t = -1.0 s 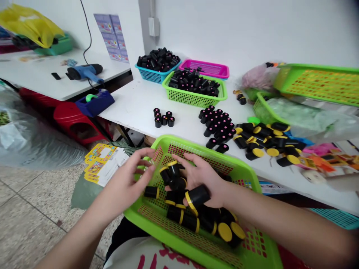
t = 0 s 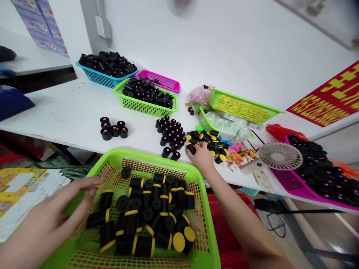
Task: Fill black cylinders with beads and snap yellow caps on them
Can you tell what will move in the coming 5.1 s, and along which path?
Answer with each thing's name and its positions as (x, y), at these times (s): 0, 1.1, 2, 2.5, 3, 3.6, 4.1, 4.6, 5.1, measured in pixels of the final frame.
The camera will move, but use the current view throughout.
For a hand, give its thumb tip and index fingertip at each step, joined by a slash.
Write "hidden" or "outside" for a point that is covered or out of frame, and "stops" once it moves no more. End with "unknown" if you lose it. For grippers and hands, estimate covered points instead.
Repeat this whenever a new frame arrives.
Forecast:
handful of yellow-capped black cylinders: hidden hidden (198, 139) (194, 138) (195, 138) (174, 178) hidden hidden hidden
handful of yellow-capped black cylinders: hidden hidden hidden hidden hidden hidden (191, 137) (157, 195) hidden
left hand: (92, 196)/(97, 183) (102, 204)/(110, 193) (107, 206)/(114, 194) (109, 206)/(116, 194) (110, 204)/(116, 195) (110, 208)/(118, 195) (111, 204)/(118, 194) (106, 206)/(115, 195) (107, 206)/(116, 193)
right hand: (188, 149)/(192, 149) (185, 159)/(182, 155) (183, 144)/(172, 147) (193, 145)/(192, 136) (195, 143)/(193, 136) (163, 181)/(158, 160) (184, 136)/(184, 133) (155, 217)/(145, 181) (204, 149)/(198, 140)

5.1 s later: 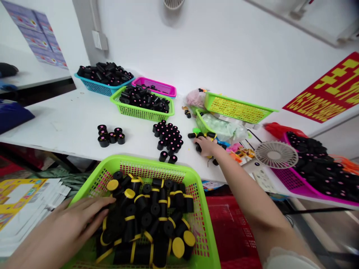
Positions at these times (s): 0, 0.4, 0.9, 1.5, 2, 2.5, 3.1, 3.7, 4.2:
handful of yellow-capped black cylinders: (201, 146) (201, 145) (206, 146) (210, 151) (211, 155) (172, 189) hidden hidden hidden
right hand: (201, 152)/(195, 143) (201, 153)/(194, 150) (201, 159)/(198, 138) (207, 152)/(212, 144) (210, 145)/(205, 145) (170, 170)/(162, 174) (176, 171)/(171, 156) (201, 145)/(207, 139) (198, 147)/(197, 145)

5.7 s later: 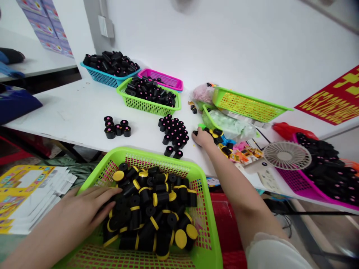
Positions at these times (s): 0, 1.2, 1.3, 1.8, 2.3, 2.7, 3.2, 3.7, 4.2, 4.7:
handful of yellow-capped black cylinders: hidden (223, 151) (222, 152) (230, 146) (218, 138) (216, 136) (218, 136) (226, 138) (200, 169) (177, 178)
right hand: (192, 133)/(194, 131) (199, 153)/(196, 155) (209, 143)/(212, 144) (220, 144)/(223, 142) (208, 144)/(210, 145) (211, 141)/(220, 135) (216, 138)/(221, 136) (219, 139)/(224, 135) (197, 168)/(197, 155) (175, 182)/(172, 167)

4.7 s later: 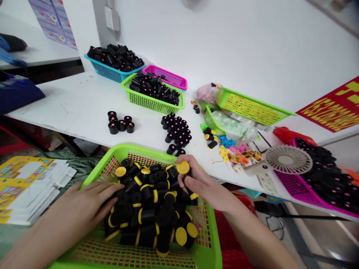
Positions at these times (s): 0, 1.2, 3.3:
handful of yellow-capped black cylinders: (185, 176) (200, 174) hidden
right hand: (181, 179)/(177, 165) (189, 168)/(186, 155) (197, 171)/(196, 163)

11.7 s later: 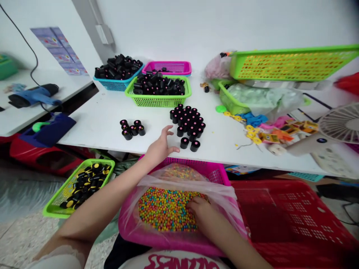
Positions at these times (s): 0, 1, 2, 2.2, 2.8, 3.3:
black cylinder with pink center: (184, 143) (157, 212) (158, 206) (121, 162) (120, 136) (120, 136)
black cylinder with pink center: (195, 146) (195, 146) (195, 146) (195, 146) (195, 146) (188, 156)
left hand: (179, 149)/(172, 126) (156, 217)/(163, 204) (160, 214)/(163, 199) (130, 164)/(128, 153) (176, 154)/(177, 142) (190, 161)/(189, 153)
right hand: (196, 211)/(187, 214) (181, 215)/(171, 210) (189, 206)/(180, 205) (207, 214)/(198, 217) (188, 221)/(177, 218) (187, 218)/(173, 213)

